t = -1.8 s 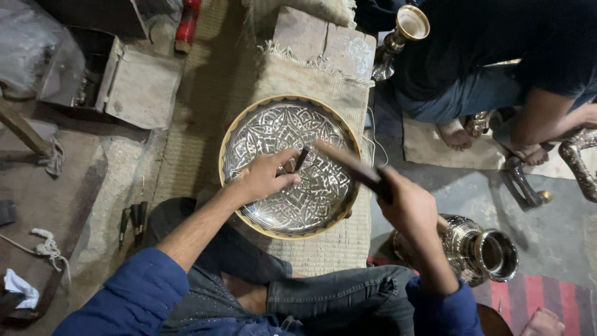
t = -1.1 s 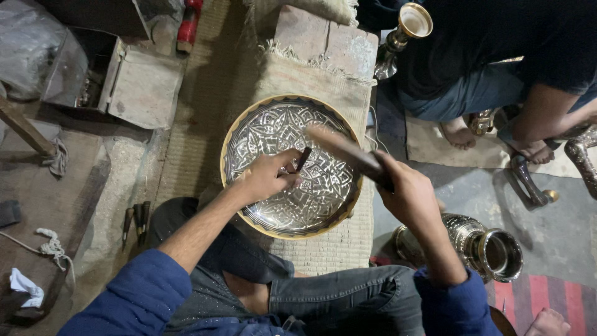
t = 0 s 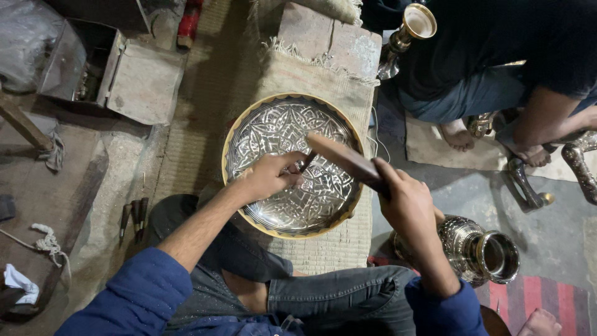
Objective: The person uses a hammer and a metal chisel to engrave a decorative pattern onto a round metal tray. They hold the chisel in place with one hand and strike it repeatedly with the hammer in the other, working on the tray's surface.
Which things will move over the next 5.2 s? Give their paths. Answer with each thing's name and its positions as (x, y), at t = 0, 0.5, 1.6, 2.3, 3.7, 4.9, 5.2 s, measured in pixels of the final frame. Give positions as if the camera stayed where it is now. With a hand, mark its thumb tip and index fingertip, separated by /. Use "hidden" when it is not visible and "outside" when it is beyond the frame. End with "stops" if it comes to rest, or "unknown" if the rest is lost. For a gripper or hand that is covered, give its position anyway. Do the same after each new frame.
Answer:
small dark metal chisel: (307, 162) (307, 161) (288, 159) (286, 159) (290, 158) (281, 156) (296, 158)
flat wooden hammer stick: (371, 175) (376, 175) (379, 166) (365, 133) (361, 143) (380, 145) (380, 183)
left hand: (306, 178)/(312, 163) (301, 179)/(310, 160) (296, 173)/(287, 160) (294, 171)/(287, 158) (295, 172)/(290, 159) (290, 168)/(282, 150) (304, 176)/(300, 156)
right hand: (383, 188)/(377, 159) (381, 187)/(386, 159) (391, 173)/(379, 150) (371, 142)/(361, 114) (375, 151)/(362, 124) (394, 146)/(368, 121) (382, 202)/(390, 173)

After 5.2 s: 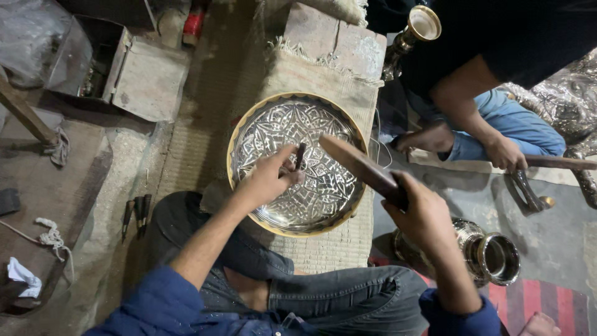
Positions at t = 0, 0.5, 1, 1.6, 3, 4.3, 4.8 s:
small dark metal chisel: (299, 157) (303, 162) (303, 160) (304, 161) (304, 161) (326, 180) (304, 158)
flat wooden hammer stick: (382, 183) (395, 150) (370, 164) (368, 156) (386, 170) (394, 214) (378, 200)
left hand: (307, 175)/(303, 155) (303, 182)/(303, 157) (304, 179)/(306, 161) (302, 178)/(310, 159) (303, 179)/(306, 162) (311, 191)/(332, 176) (306, 175)/(301, 154)
right hand: (384, 202)/(393, 173) (375, 179)/(389, 152) (371, 177)/(372, 141) (367, 177)/(374, 141) (400, 178)/(382, 150) (372, 232)/(399, 199) (384, 216)/(380, 178)

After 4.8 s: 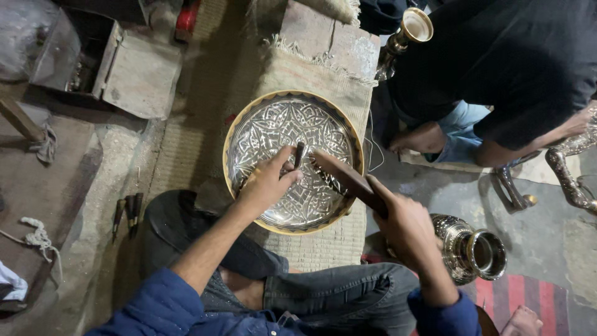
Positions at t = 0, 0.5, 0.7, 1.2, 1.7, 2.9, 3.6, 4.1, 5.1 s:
small dark metal chisel: (298, 157) (295, 155) (285, 145) (311, 157) (319, 169) (323, 177) stops
flat wooden hammer stick: (371, 198) (378, 167) (371, 168) (354, 215) (372, 222) (399, 206) (377, 217) (395, 205) (387, 207)
left hand: (301, 173)/(296, 153) (299, 174)/(293, 158) (297, 161)/(287, 145) (306, 179)/(310, 152) (308, 188)/(321, 161) (310, 192)/(326, 173) stops
right hand: (377, 214)/(374, 176) (388, 179)/(367, 141) (365, 188)/(376, 145) (335, 233)/(356, 204) (354, 242)/(366, 217) (378, 227)/(398, 202) (367, 233)/(383, 202) (376, 224)/(392, 196) (372, 229)/(387, 194)

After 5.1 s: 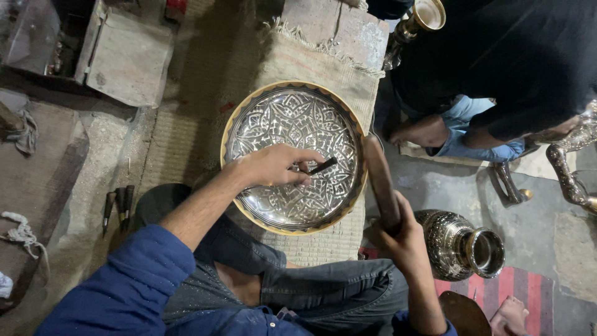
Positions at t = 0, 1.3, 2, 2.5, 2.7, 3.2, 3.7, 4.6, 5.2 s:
small dark metal chisel: (322, 167) (321, 167) (321, 167) (321, 168) (320, 165) (319, 165) (318, 165) (317, 163) (312, 160)
flat wooden hammer stick: (388, 203) (383, 202) (378, 202) (378, 204) (399, 193) (393, 192) (389, 196) (392, 187) (382, 184)
left hand: (309, 186)/(325, 164) (309, 187)/(324, 164) (308, 186)/(323, 166) (308, 189)/(321, 167) (308, 186)/(321, 160) (308, 185)/(321, 161) (308, 186)/(321, 161) (304, 183)/(319, 159) (305, 180)/(311, 162)
right hand: (372, 226)/(388, 190) (375, 223)/(391, 190) (375, 223)/(385, 190) (371, 230)/(387, 191) (380, 217)/(399, 185) (375, 218)/(392, 187) (376, 218)/(393, 184) (379, 208)/(394, 174) (383, 203)/(392, 166)

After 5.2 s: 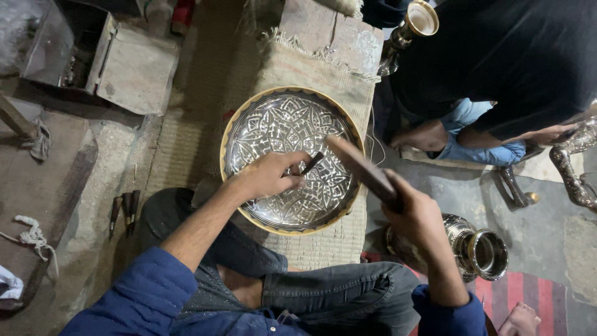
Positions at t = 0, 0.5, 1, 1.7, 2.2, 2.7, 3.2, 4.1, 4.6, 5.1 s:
small dark metal chisel: (312, 164) (290, 148) (279, 135) (292, 149) stops
flat wooden hammer stick: (382, 187) (371, 182) (356, 204) (373, 134) (366, 145) (370, 132) (368, 139) stops
left hand: (305, 183)/(312, 166) (292, 168)/(290, 147) (287, 155)/(280, 139) (294, 167)/(293, 148) stops
right hand: (383, 205)/(391, 169) (372, 200)/(379, 164) (337, 226)/(351, 194) (359, 158)/(368, 126) (370, 157)/(359, 125) (367, 154)/(371, 115) (375, 153)/(369, 121) (378, 154)/(374, 120) (373, 157)/(375, 125) (370, 158)/(373, 127)

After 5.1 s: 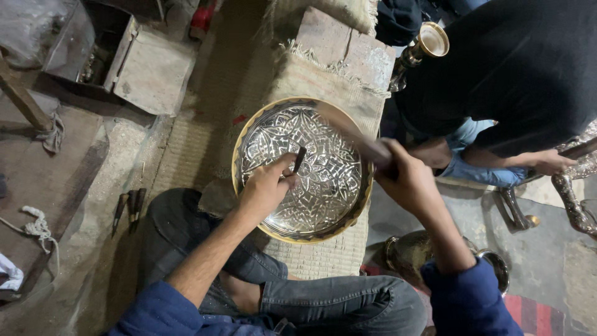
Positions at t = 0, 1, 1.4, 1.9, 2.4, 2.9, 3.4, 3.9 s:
flat wooden hammer stick: (377, 154) (377, 166) (375, 158) (374, 167) (375, 161) (377, 170) (385, 161) (385, 227)
right hand: (376, 171)/(381, 141) (382, 180)/(379, 149) (377, 176)/(379, 146) (376, 180)/(378, 148) (378, 179)/(381, 147) (381, 184)/(375, 153) (379, 184)/(389, 148) (370, 250)/(381, 224)

